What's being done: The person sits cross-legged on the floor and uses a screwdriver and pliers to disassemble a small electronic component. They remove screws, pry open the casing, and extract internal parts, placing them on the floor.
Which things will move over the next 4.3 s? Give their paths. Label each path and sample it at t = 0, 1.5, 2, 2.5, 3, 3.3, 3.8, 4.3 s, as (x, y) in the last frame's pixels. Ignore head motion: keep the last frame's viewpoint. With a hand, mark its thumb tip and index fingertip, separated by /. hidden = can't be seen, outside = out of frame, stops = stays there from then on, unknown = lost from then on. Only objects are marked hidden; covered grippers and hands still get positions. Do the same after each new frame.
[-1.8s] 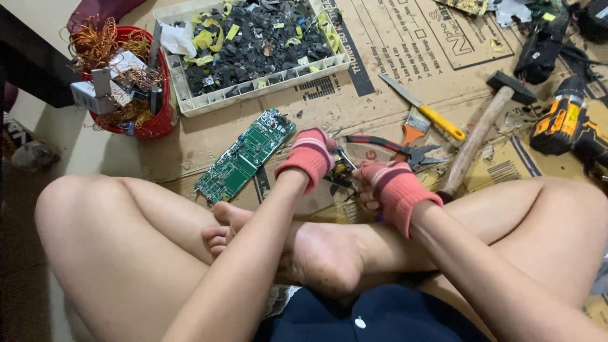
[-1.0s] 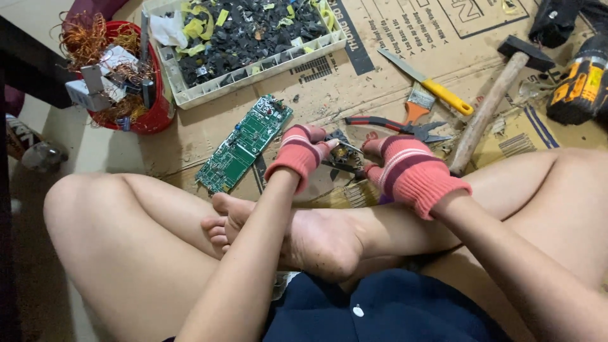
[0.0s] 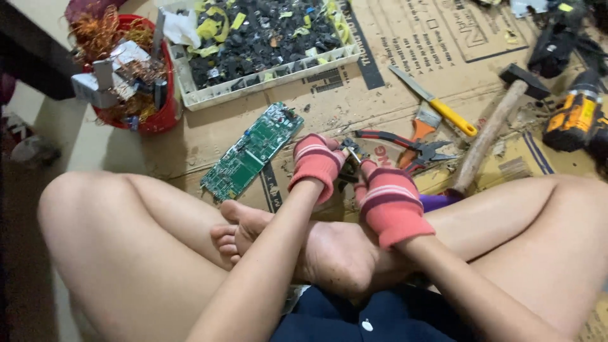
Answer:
short screwdriver with taped wooden handle: (360, 163) (365, 168) (365, 169) (385, 137) (390, 164) (408, 151) (398, 172) (382, 172)
left hand: (351, 159)/(344, 146) (352, 156)/(342, 137) (355, 156)/(343, 134) (354, 161)/(340, 135) (342, 164)/(342, 143) (328, 170)/(347, 148) (343, 150)/(345, 143) (341, 156)/(338, 153)
right hand: (357, 183)/(359, 176) (375, 183)/(368, 182) (370, 177)/(366, 165) (375, 142)/(379, 129) (387, 175)/(384, 161) (409, 164)/(406, 145) (402, 179)/(395, 166) (384, 185)/(377, 179)

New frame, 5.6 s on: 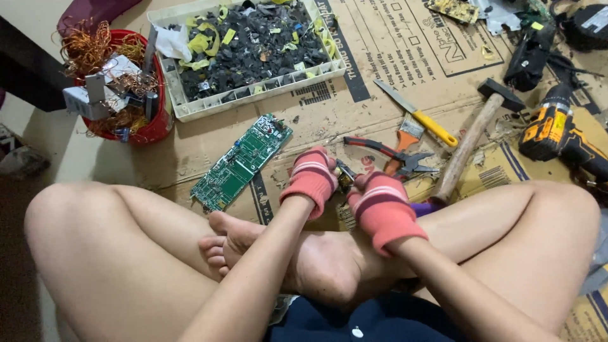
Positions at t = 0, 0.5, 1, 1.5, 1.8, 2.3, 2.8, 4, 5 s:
short screwdriver with taped wooden handle: (353, 181) (353, 179) (358, 177) (366, 173) (404, 155) (401, 160) (381, 165) (387, 169) (385, 172)
left hand: (326, 152)/(332, 148) (330, 152)/(333, 149) (332, 154)/(333, 152) (337, 158)/(334, 156) (337, 162)/(333, 159) (339, 148)/(341, 144) (226, 176)/(230, 174) (191, 229)/(180, 226) (312, 176)/(329, 144)
right hand: (349, 191)/(350, 183) (352, 192)/(351, 185) (361, 185)/(359, 179) (369, 167)/(366, 167) (415, 164)/(407, 168) (408, 172)/(397, 160) (386, 173)/(380, 161) (394, 179)/(385, 163) (390, 179)/(385, 165)

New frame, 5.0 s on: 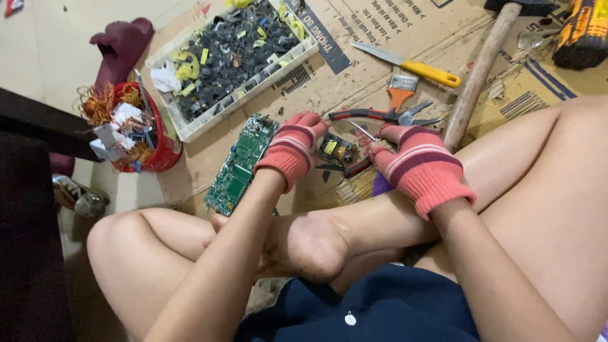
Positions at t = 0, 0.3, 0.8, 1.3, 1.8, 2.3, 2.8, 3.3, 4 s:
small black transformer with copper coil and yellow tape: (337, 149) (337, 151) (296, 146) (272, 143) (293, 150) (301, 150) (300, 152) (308, 156) (305, 154)
short screwdriver with taped wooden handle: (375, 143) (368, 145) (351, 153) (339, 144) (274, 188) stops
left hand: (315, 163)/(326, 127) (325, 166)/(332, 133) (282, 133)/(289, 141) (253, 136)/(284, 137) (275, 133)/(307, 146) (283, 136)/(308, 151) (286, 134)/(311, 151) (293, 135)/(317, 156) (294, 137)/(313, 149)
right hand: (378, 150)/(379, 135) (378, 148)/(383, 132) (375, 151)/(384, 132) (373, 148)/(384, 125) (304, 138)/(311, 119) (333, 128)/(333, 134) (334, 112)/(330, 116) (325, 140)/(327, 144) (335, 143)/(329, 130)

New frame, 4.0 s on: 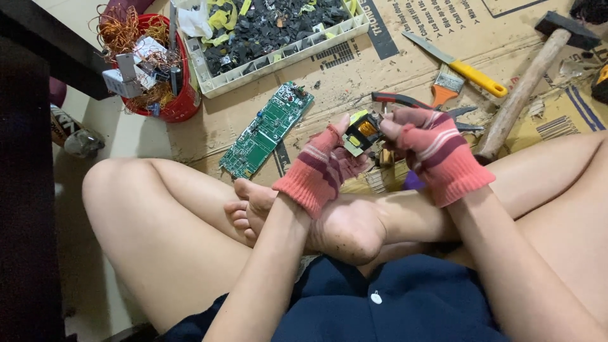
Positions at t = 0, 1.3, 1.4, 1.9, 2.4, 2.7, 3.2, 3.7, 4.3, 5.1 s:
small black transformer with copper coil and yellow tape: (362, 132) (365, 132) (367, 132) (367, 130) (336, 116) (307, 135) (313, 143) (289, 118) (288, 84) (292, 85)
short screwdriver with taped wooden handle: (387, 150) (387, 150) (387, 150) (387, 150) (387, 150) (387, 150) (388, 135) (330, 174) stops
pliers with red and black handles: (445, 116) (445, 116) (445, 116) (445, 116) (445, 116) (445, 116) (432, 108) (443, 58) (324, 170) (342, 166)
left hand: (345, 114)/(354, 132) (386, 155)/(356, 117) (381, 160)/(355, 119) (358, 124)/(353, 121) (309, 103)/(321, 108) (271, 112)/(300, 108) (289, 114)/(310, 107) (259, 106)/(273, 95) (270, 53)/(288, 49) (267, 63)/(282, 57)
right hand: (390, 127)/(384, 114) (402, 91)/(389, 111) (391, 98)/(386, 110) (398, 114)/(384, 132) (400, 125)/(396, 113) (410, 137)/(422, 130) (442, 107)/(437, 114) (444, 107)/(436, 84) (359, 191)/(349, 187) (347, 177)/(340, 186)

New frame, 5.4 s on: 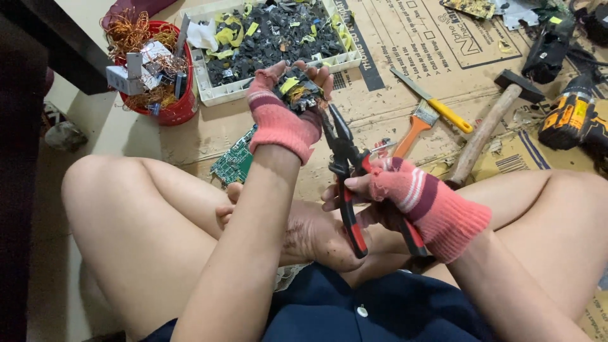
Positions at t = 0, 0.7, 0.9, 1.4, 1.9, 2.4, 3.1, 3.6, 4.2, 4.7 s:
small black transformer with copper coil and yellow tape: (297, 91) (297, 93) (296, 100) (295, 114) (301, 122) (293, 119) (305, 118) (291, 117) (303, 128) (304, 138)
pliers with red and black handles: (353, 166) (350, 164) (349, 164) (336, 166) (342, 158) (336, 177) (362, 163) (344, 166) (351, 159) (360, 147)
left hand: (278, 65)/(293, 64) (274, 63)/(291, 64) (277, 76)/(281, 74) (277, 95)/(286, 94) (280, 102)/(290, 102) (279, 105)/(289, 104) (293, 94)/(300, 123) (278, 87)/(291, 105) (287, 89)/(296, 108) (300, 105)/(301, 117)
right hand: (352, 183)/(335, 178) (340, 174)/(351, 163) (344, 183)/(347, 171) (334, 183)/(341, 184) (358, 181)/(356, 157) (341, 200)/(341, 190) (368, 181)/(370, 180) (356, 182)/(360, 174) (355, 174)/(349, 161) (371, 157)/(373, 130)

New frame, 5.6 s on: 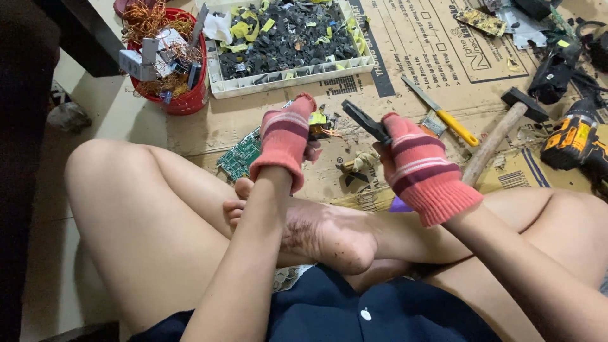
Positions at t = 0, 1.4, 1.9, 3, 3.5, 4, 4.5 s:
small black transformer with copper coil and yellow tape: (319, 124) (247, 128) (296, 134) (294, 145) (320, 138) (349, 132) (347, 143)
pliers with red and black handles: (379, 133) (433, 141) (356, 163) (348, 160) (360, 159) (397, 148) (397, 153)
left hand: (315, 104)/(308, 109) (243, 106)/(242, 103) (287, 106)/(288, 115) (285, 124)/(288, 112) (327, 117)/(328, 108) (344, 125)/(348, 115) (349, 129)/(344, 135)
right hand: (385, 148)/(384, 129) (420, 150)/(424, 173) (359, 179)/(351, 180) (356, 164)/(352, 159) (357, 182)/(348, 167) (398, 172)/(381, 164) (410, 171)/(392, 163)

